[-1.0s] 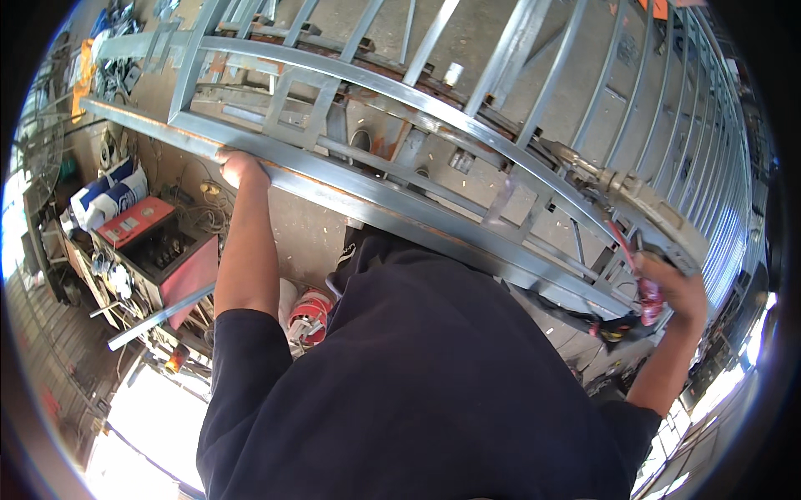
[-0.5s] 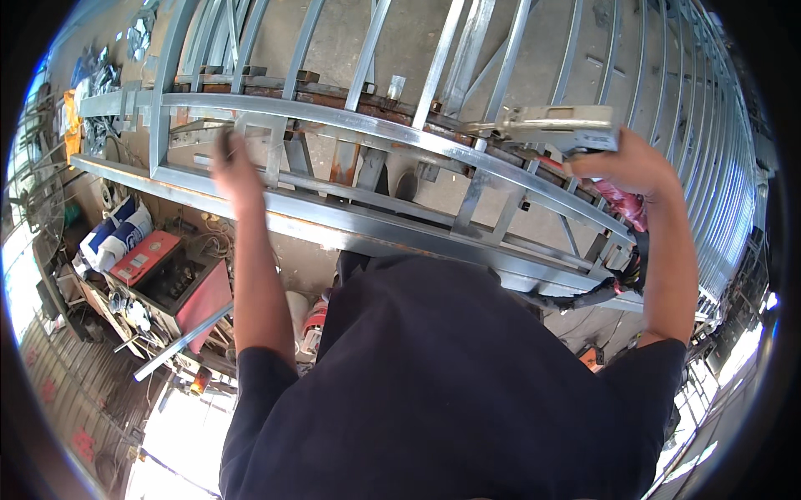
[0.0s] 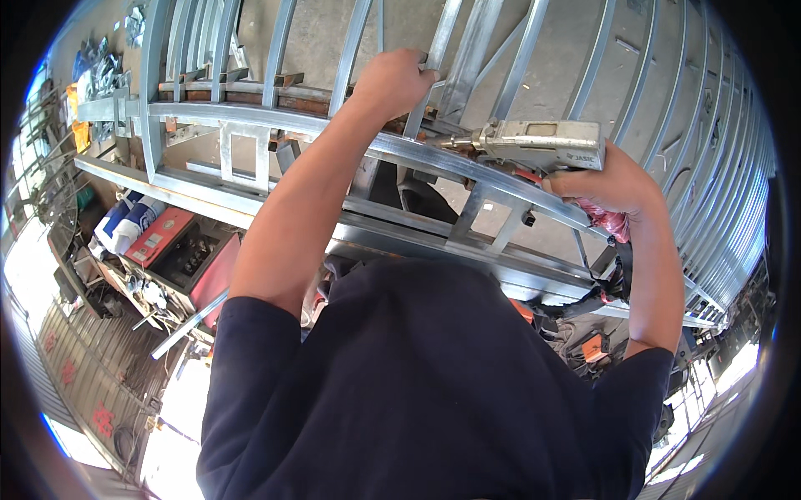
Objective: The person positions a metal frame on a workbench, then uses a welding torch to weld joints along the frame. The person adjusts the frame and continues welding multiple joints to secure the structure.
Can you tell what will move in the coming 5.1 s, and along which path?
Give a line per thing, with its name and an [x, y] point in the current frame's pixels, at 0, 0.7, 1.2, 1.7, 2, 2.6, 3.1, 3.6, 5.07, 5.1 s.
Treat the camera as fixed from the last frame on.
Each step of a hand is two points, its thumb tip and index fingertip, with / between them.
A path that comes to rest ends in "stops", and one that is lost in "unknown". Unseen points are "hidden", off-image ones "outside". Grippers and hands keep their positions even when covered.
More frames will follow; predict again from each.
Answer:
handheld welding gun: [546, 142] [603, 175] [598, 171] [595, 173] [599, 175] [604, 179] [525, 137] [524, 133] [536, 142] [539, 143]
left hand: [435, 81]/[416, 59] [408, 145]/[409, 135] [404, 138]/[400, 132] [395, 144]/[398, 135] [399, 127]/[388, 124] [418, 48]/[402, 48] [431, 67]/[416, 64] stops
right hand: [549, 185]/[551, 146] [602, 222]/[603, 196] [602, 216]/[601, 190] [596, 214]/[597, 188] [593, 216]/[594, 196] [598, 226]/[598, 195] [532, 175]/[522, 145] [528, 170]/[516, 139] [539, 181]/[532, 147] [545, 183]/[538, 150]

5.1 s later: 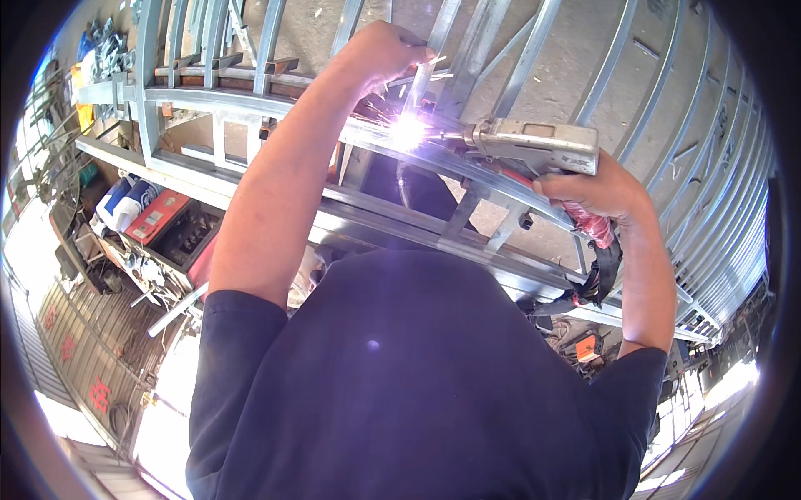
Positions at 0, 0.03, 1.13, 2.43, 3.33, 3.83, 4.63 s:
handheld welding gun: [538, 144] [542, 145] [583, 177] [588, 183] [629, 220] [607, 313] [604, 376]
left hand: [435, 57]/[422, 54] [434, 56]/[422, 53] [504, 89]/[490, 68] [501, 87]/[490, 67] [494, 70]/[476, 47] [449, 208]/[443, 176] [453, 193]/[438, 166]
right hand: [537, 188]/[535, 149] [544, 190]/[541, 152] [587, 217]/[579, 182] [589, 222]/[583, 183] [613, 260]/[614, 232] [574, 326]/[590, 310] [587, 389]/[614, 359]

